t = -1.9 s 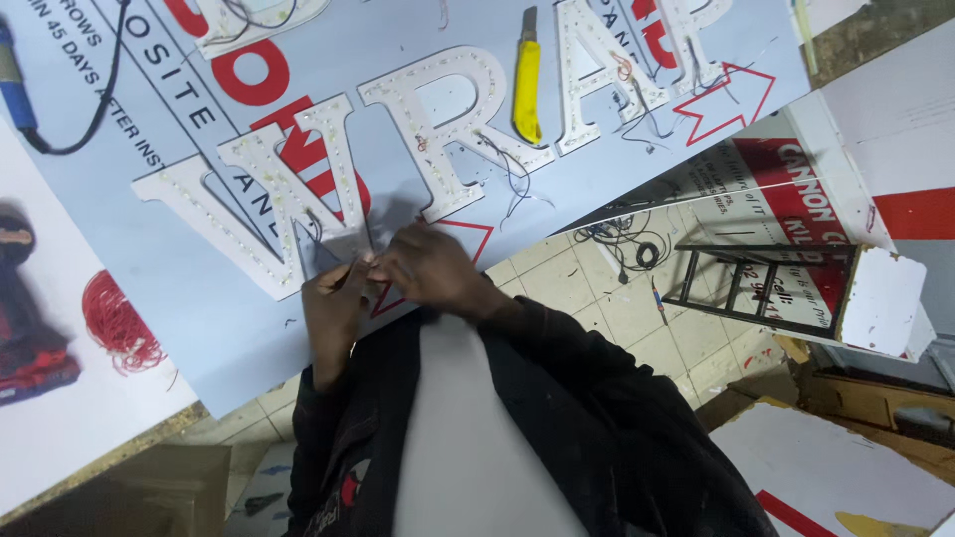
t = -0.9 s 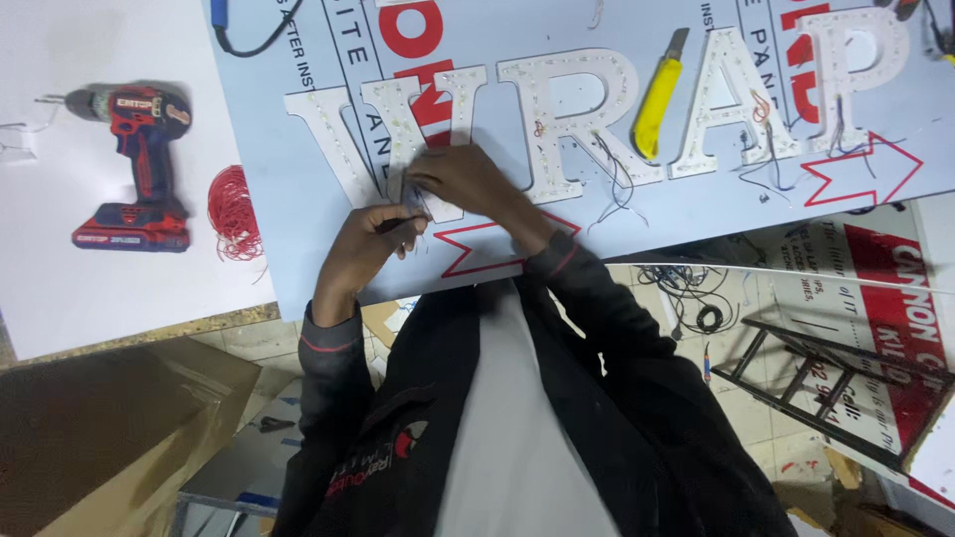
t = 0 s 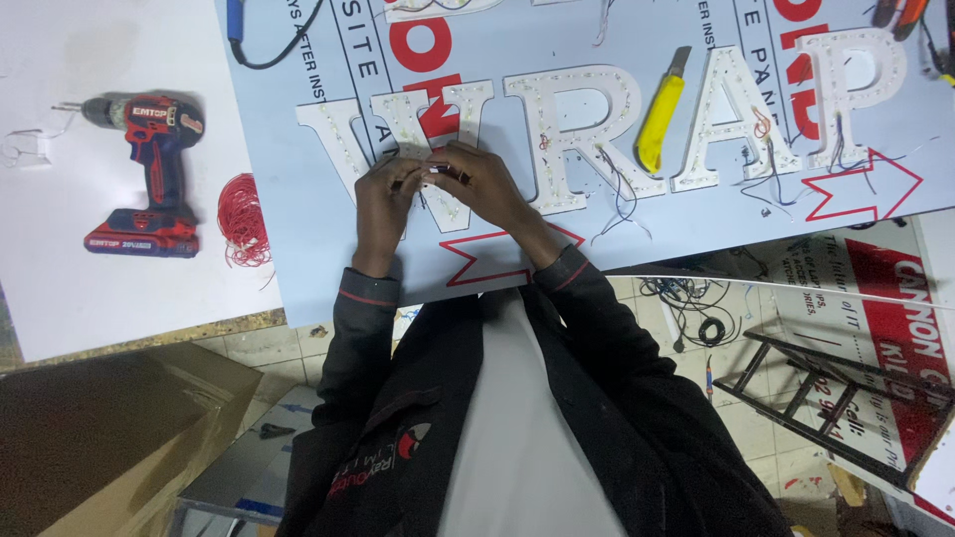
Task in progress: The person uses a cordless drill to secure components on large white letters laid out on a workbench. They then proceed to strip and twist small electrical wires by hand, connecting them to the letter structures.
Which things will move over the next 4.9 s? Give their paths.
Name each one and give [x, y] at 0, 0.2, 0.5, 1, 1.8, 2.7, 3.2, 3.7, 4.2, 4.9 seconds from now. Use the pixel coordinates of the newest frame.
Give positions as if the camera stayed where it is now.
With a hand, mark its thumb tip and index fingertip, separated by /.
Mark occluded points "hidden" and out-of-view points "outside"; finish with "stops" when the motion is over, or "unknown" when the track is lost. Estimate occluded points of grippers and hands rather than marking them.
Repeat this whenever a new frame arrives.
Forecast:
thin dark lead wires: [424, 170] [424, 170] [428, 172] [430, 171] [427, 172] [429, 171] [426, 182] stops
left hand: [420, 166]/[423, 162] [420, 168]/[420, 165] [421, 169]/[421, 164] [419, 168]/[421, 163] [419, 172]/[416, 168] [423, 169]/[420, 165] [418, 181]/[413, 182] [425, 187]/[415, 178] [410, 194]/[411, 180] [419, 181]/[415, 176]
right hand: [426, 175]/[420, 160] [432, 168]/[425, 160] [439, 164]/[431, 163] [440, 165]/[431, 161] [436, 168]/[429, 165] [431, 169]/[442, 176] [435, 178]/[432, 171] [434, 187]/[427, 180] stops

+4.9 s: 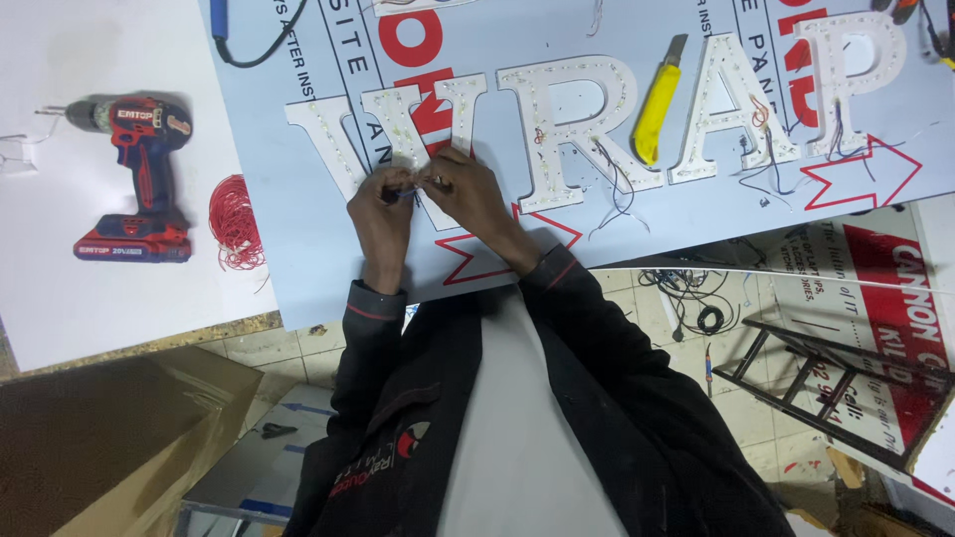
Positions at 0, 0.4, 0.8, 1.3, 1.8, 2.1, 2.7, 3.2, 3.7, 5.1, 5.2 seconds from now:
left hand: [412, 180]/[407, 175] [412, 189]/[424, 180] [424, 186]/[420, 173] [416, 200]/[401, 179] [436, 210]/[423, 201] [406, 196]/[397, 190] [420, 209]/[408, 199] [428, 198]/[408, 191] [403, 182]/[388, 168] [407, 181]/[396, 175] [407, 180]/[399, 173]
right hand: [422, 182]/[423, 179] [428, 183]/[425, 178] [434, 188]/[422, 170] [433, 198]/[427, 189] [444, 216]/[437, 214] [462, 220]/[455, 223] [452, 200]/[443, 199] [432, 203]/[427, 227] [424, 188]/[431, 172] [429, 170]/[425, 167] [428, 171]/[426, 168]

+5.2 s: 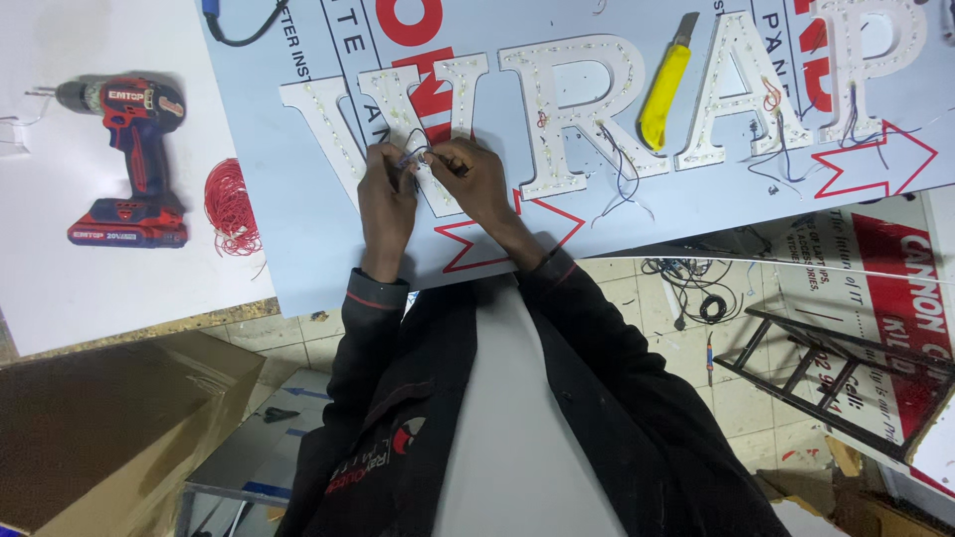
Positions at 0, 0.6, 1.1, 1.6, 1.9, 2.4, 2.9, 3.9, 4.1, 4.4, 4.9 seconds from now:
left hand: [407, 164]/[399, 157] [410, 168]/[416, 159] [417, 166]/[416, 154] [415, 176]/[387, 124] [417, 180]/[396, 130] [421, 190]/[402, 166] [412, 162]/[414, 160] [418, 169]/[422, 168] [419, 176]/[414, 175] [418, 171]/[417, 171] [408, 163]/[411, 166]
right hand: [428, 155]/[426, 151] [430, 159]/[428, 153] [432, 156]/[430, 150] [421, 171]/[413, 168] [417, 156]/[408, 154] [413, 168]/[410, 167] [429, 162]/[420, 162] [419, 169]/[410, 165] [417, 165]/[414, 160] [418, 163]/[423, 165] [418, 168]/[416, 161]

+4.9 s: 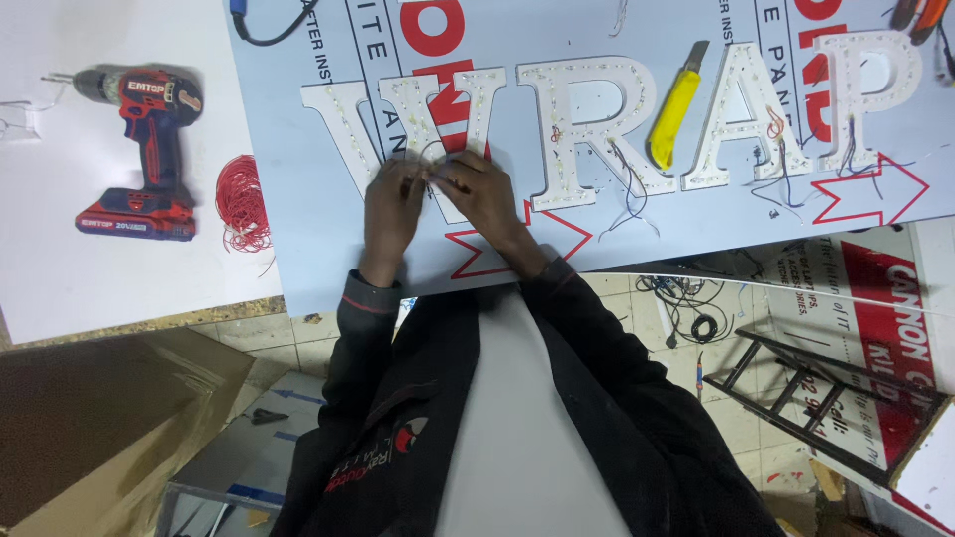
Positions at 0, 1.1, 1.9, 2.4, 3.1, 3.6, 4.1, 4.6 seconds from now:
thin dark lead wires: [430, 158] [453, 179] [435, 165] [439, 171] [427, 151] [441, 162] [430, 165] [434, 170]
left hand: [425, 168]/[428, 171] [448, 183]/[453, 171] [451, 187]/[464, 191] [460, 188]/[461, 191] [401, 159]/[405, 154] [427, 167]/[433, 159] [431, 177]/[428, 157] [429, 175]/[431, 167]
right hand: [435, 174]/[434, 167] [471, 216]/[463, 207] [511, 223]/[522, 243] [502, 184]/[486, 185] [465, 188]/[452, 205] [460, 175]/[451, 182] [436, 180]/[437, 171] [434, 180]/[437, 188]

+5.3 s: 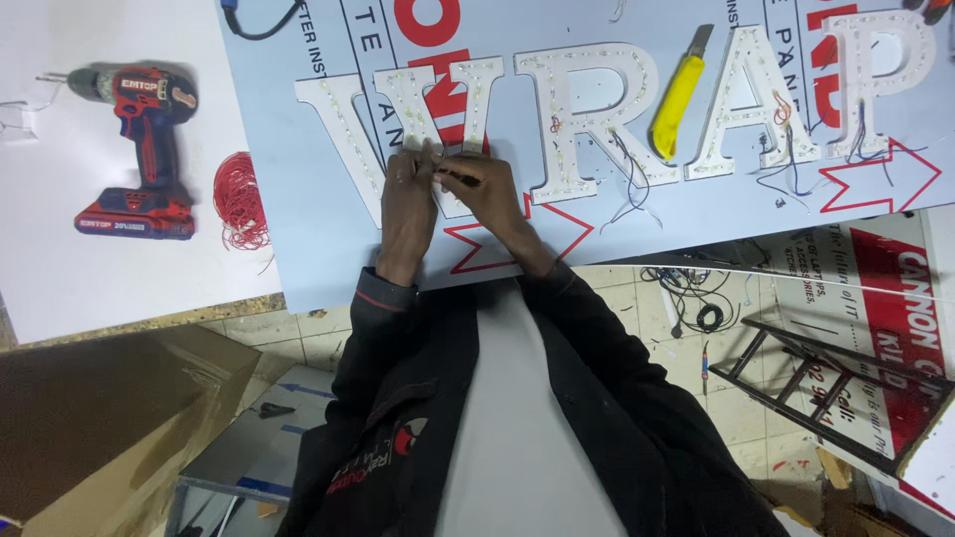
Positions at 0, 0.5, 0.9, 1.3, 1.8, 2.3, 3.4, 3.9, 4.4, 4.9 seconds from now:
left hand: [434, 168]/[435, 148] [423, 177]/[426, 154] [431, 170]/[435, 169] [429, 176]/[429, 163] [428, 173]/[425, 167] [426, 168]/[424, 165] [428, 175]/[430, 165] [424, 171]/[416, 156] [419, 167]/[421, 158] [497, 180]/[493, 167]
right hand: [437, 174]/[431, 166] [428, 171]/[430, 169] [435, 176]/[435, 169] [426, 171]/[430, 170] [427, 179]/[433, 153] [433, 170]/[424, 158] [433, 176]/[426, 170] [427, 170]/[427, 161] [427, 181]/[423, 166] [534, 181]/[522, 167]

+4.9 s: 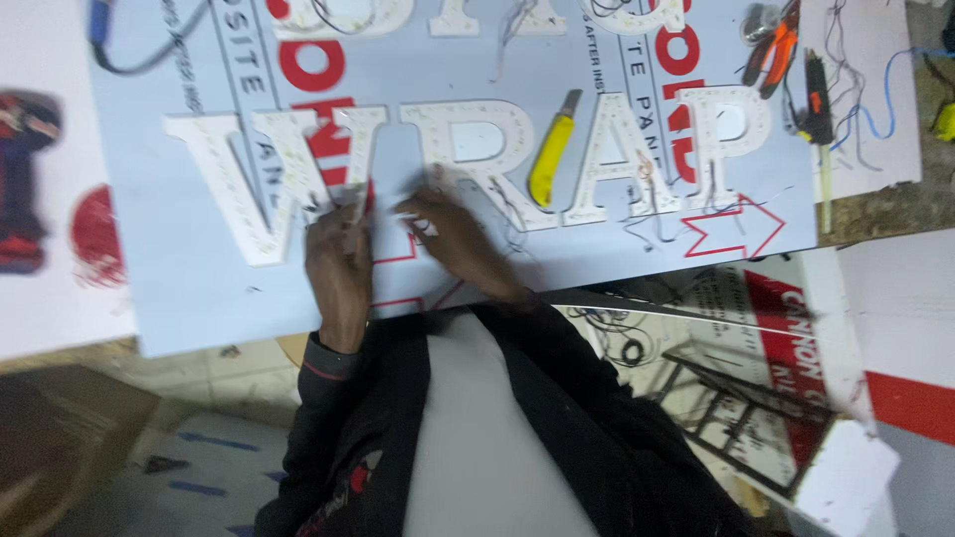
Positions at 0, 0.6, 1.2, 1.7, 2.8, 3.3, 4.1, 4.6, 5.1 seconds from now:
thin dark lead wires: [510, 216] [529, 205] [519, 202] [517, 200] [497, 185] [502, 182] [492, 186] stops
left hand: [360, 222]/[357, 210] [557, 221]/[553, 223] [535, 212]/[539, 204] [543, 208]/[540, 207] [489, 174]/[490, 170] [502, 177]/[504, 170] [498, 189]/[499, 185] stops
right hand: [406, 223]/[394, 210] [568, 230]/[555, 241] [584, 237]/[589, 255] [544, 222]/[543, 247] [514, 188]/[512, 190] [503, 196]/[498, 188] [495, 194]/[494, 186] [492, 195]/[503, 204] [502, 192]/[496, 189]

